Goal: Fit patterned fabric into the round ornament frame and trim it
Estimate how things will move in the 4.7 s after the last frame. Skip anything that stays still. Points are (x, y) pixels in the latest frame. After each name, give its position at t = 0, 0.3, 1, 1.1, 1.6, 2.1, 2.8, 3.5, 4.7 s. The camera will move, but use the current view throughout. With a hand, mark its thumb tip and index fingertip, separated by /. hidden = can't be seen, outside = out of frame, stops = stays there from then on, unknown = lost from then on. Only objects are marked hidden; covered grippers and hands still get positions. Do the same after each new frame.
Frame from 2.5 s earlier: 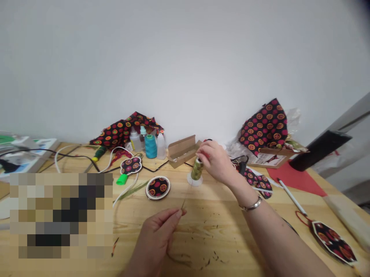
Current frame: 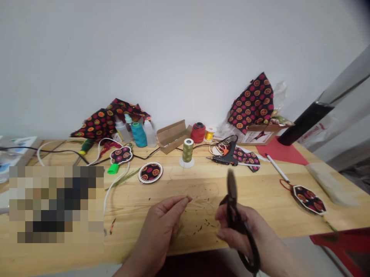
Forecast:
black scissors: (237, 222) (229, 232) (210, 221) (208, 220) (211, 217) (212, 218) (263, 208) (264, 196) (264, 196)
bundle of olive green thread: (187, 202) (189, 201) (186, 203) (186, 203) (188, 203) (188, 202) (178, 198) stops
left hand: (188, 197)/(191, 202) (189, 198)/(192, 200) (188, 201)/(193, 201) (188, 202)/(193, 202) (190, 201)/(194, 200) (190, 201)/(193, 202) (180, 194)/(182, 199) (179, 194)/(180, 198) (181, 194)/(186, 200)
right hand: (216, 234)/(218, 225) (237, 248)/(220, 251) unknown

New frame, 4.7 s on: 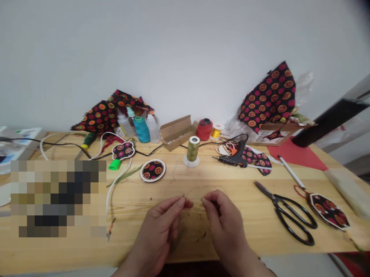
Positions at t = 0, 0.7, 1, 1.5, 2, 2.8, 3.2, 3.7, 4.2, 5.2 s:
bundle of olive green thread: (184, 200) (182, 203) (183, 201) (184, 201) (184, 202) (185, 204) (185, 204) (185, 204) (186, 204) (194, 207)
left hand: (185, 198)/(190, 204) (184, 201)/(189, 209) (184, 200)/(189, 207) (186, 198)/(193, 201) (186, 201)/(193, 204) (188, 202)/(194, 205) (187, 202)/(194, 205) (187, 202)/(195, 205) (188, 203)/(194, 211) (191, 206)/(204, 211)
right hand: (207, 200)/(204, 206) (196, 220)/(192, 225) (192, 218)/(188, 225) (197, 209)/(192, 217) (191, 214)/(188, 226) (190, 215)/(185, 224) (191, 215)/(184, 223) (191, 215)/(184, 224) (200, 209)/(197, 202) (199, 203)/(204, 212)

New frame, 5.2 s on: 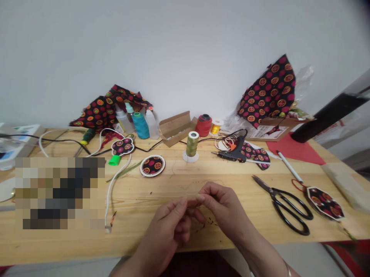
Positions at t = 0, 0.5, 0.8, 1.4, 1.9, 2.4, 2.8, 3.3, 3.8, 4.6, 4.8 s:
bundle of olive green thread: (193, 200) (196, 199) (198, 200) (194, 204) (193, 202) (194, 202) (197, 203) (197, 201) (196, 201) (197, 203) (204, 196)
left hand: (190, 199)/(203, 204) (193, 198)/(202, 201) (196, 201)/(201, 214) (190, 197)/(195, 203) (191, 198)/(196, 207) (192, 201)/(196, 220) (194, 202)/(196, 225) (197, 204)/(201, 213) (195, 201)/(196, 212) (195, 205)/(192, 226) (196, 205)/(193, 226)
right hand: (198, 195)/(202, 204) (203, 190)/(206, 200) (203, 192)/(207, 202) (201, 194)/(207, 205) (198, 197)/(199, 205) (198, 199)/(197, 207) (201, 193)/(205, 204) (198, 194)/(202, 204) (201, 193)/(195, 199) (198, 196)/(203, 205) (212, 184)/(216, 191)

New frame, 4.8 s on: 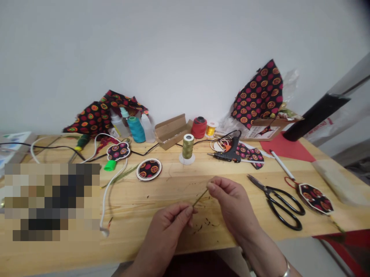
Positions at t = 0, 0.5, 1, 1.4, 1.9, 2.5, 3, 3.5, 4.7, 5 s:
black scissors: (275, 199) (275, 199) (275, 199) (275, 199) (275, 199) (275, 199) (275, 199) (275, 199) (263, 192) (235, 213)
bundle of olive green thread: (200, 198) (216, 187) (194, 208) (196, 205) (185, 198) (181, 197) (182, 198) (183, 198) (185, 200) (183, 198)
left hand: (193, 207)/(190, 228) (184, 203)/(185, 197) (195, 211)/(199, 219) (197, 212)/(198, 216) (191, 200)/(193, 204) (186, 196)/(188, 199) (186, 198)/(189, 200) (184, 199)/(188, 202) (188, 198)/(191, 205) (184, 196)/(188, 203)
right hand: (207, 186)/(211, 192) (230, 169)/(232, 173) (202, 209)/(195, 213) (204, 222)/(197, 230) (189, 259)/(188, 270) outside outside (196, 274)/(194, 273) (261, 198)/(264, 186) (229, 226)/(229, 215)

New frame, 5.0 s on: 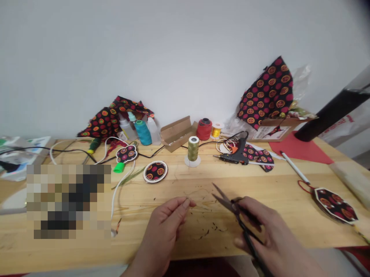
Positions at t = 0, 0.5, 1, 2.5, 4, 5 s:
black scissors: (243, 220) (218, 232) (220, 231) (228, 234) (272, 198) (272, 198)
bundle of olive green thread: (189, 201) (189, 207) (191, 212) (192, 199) (191, 206) (192, 207)
left hand: (190, 200)/(194, 207) (193, 208)/(203, 208) (195, 213)/(207, 218) (197, 198)/(199, 206) (194, 202)/(197, 216) (194, 203)/(196, 226)
right hand: (237, 232)/(236, 220) (215, 251)/(221, 245) (218, 251)/(222, 251) (217, 255)/(221, 251) (196, 209)/(194, 216) (196, 205)/(197, 208)

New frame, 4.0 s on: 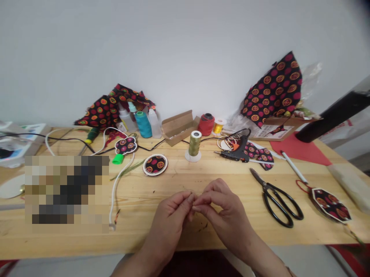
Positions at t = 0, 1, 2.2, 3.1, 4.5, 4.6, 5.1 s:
bundle of olive green thread: (192, 200) (193, 201) (195, 203) (199, 199) (201, 200) (201, 200) (202, 204)
left hand: (195, 196)/(198, 210) (195, 197)/(196, 219) (197, 198)/(201, 224) (198, 201)/(203, 221) (203, 203)/(207, 216) (203, 203)/(207, 217) (203, 207)/(209, 221)
right hand: (197, 203)/(195, 210) (197, 199)/(198, 202) (200, 201)/(201, 207) (206, 193)/(199, 195) (204, 198)/(207, 205) stops

